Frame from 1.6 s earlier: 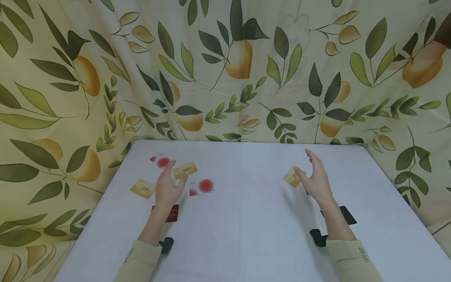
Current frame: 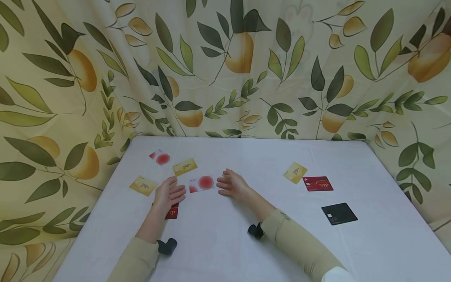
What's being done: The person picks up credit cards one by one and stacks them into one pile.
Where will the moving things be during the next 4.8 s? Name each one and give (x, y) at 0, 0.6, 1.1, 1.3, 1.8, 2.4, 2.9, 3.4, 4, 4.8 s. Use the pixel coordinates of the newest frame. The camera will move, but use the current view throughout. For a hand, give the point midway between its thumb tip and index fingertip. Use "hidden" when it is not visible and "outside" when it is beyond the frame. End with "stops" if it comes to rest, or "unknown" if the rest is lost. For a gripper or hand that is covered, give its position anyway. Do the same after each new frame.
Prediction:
white card with red circle: (202, 183) (200, 184) (202, 184) (202, 184) (205, 183) (208, 183) (211, 184) (217, 180) (228, 178) (240, 177)
left hand: (184, 177) (189, 179) (188, 181) (189, 181) (194, 181) (198, 181) (203, 180) (210, 179) (223, 177) (236, 176)
right hand: (233, 171) (228, 173) (227, 174) (227, 174) (229, 176) (231, 177) (233, 178) (239, 176) (249, 175) (260, 176)

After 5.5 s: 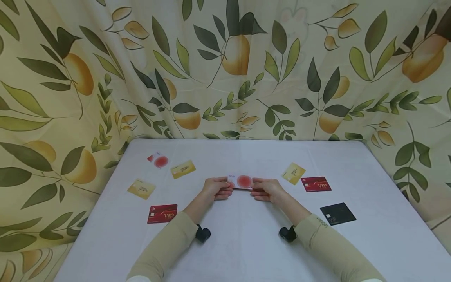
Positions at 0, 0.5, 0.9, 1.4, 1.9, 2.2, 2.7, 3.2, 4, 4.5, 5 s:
left hand: (237, 181) (237, 182) (238, 182) (237, 182) (237, 182) (237, 182) (232, 180) (209, 183) (148, 198) (139, 205) unknown
right hand: (260, 182) (260, 183) (260, 183) (261, 183) (260, 183) (260, 183) (263, 177) (250, 184) (220, 198) (203, 203) (194, 204)

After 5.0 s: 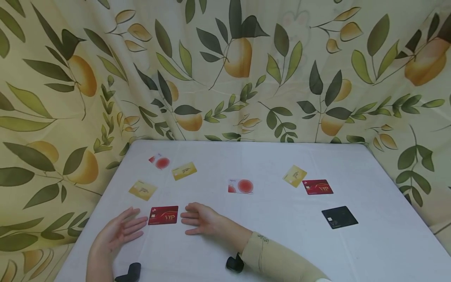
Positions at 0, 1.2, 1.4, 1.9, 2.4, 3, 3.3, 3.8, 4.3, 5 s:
red VIP card: (163, 215) (167, 214) (166, 214) (170, 213) (172, 213) (174, 212) (175, 210) (183, 200) (194, 191) (216, 185)
right hand: (195, 206) (195, 204) (194, 204) (197, 203) (196, 206) (197, 206) (198, 203) (205, 196) (216, 190) (236, 185)

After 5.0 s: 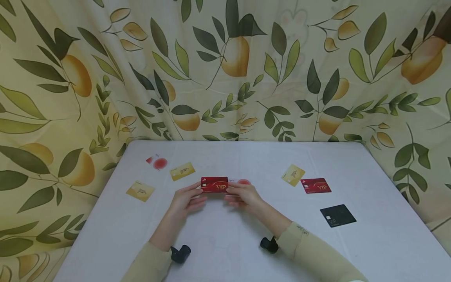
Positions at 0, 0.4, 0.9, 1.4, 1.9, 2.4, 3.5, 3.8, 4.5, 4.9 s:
red VIP card: (214, 185) (226, 183) (235, 184) (238, 186) stops
left hand: (210, 185) (222, 183) (231, 183) (235, 186) (236, 186) (236, 185) (236, 185) (236, 185) (219, 180) (192, 173)
right hand: (235, 185) (247, 185) (255, 185) (258, 186) (259, 186) (260, 186) (259, 187) (259, 187) (248, 177) (230, 170)

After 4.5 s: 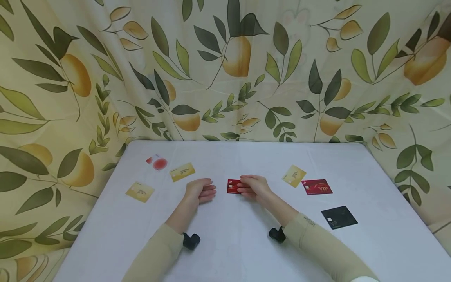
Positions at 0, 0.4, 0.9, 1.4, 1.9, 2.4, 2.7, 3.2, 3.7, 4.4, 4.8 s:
gold VIP card: (183, 172) (183, 172) (183, 172) (183, 172) (183, 172) (182, 171) (182, 172) (184, 173) (185, 174) (189, 175) (191, 176)
left hand: (219, 181) (192, 174) (173, 174) (169, 175) (172, 174) (173, 174) (173, 174) (174, 174) (175, 174) (180, 175) (185, 177)
right hand: (248, 178) (231, 171) (218, 164) (212, 159) (207, 159) (207, 160) (207, 161) (209, 162) (210, 163) (214, 167) (216, 168)

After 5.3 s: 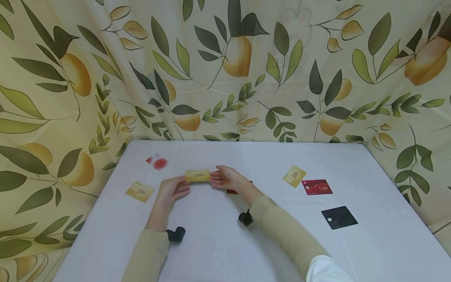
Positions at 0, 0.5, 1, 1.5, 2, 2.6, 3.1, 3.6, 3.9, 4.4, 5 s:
gold VIP card: (197, 175) (206, 175) (217, 176) (230, 180) (238, 183) (241, 185) stops
left hand: (193, 177) (201, 178) (213, 179) (226, 183) (235, 186) (237, 188) (237, 188) (236, 187) (236, 188) (234, 186) (198, 177)
right hand: (221, 170) (226, 175) (237, 177) (250, 181) (258, 186) (260, 187) (260, 188) (260, 188) (260, 190) (260, 187) (244, 182)

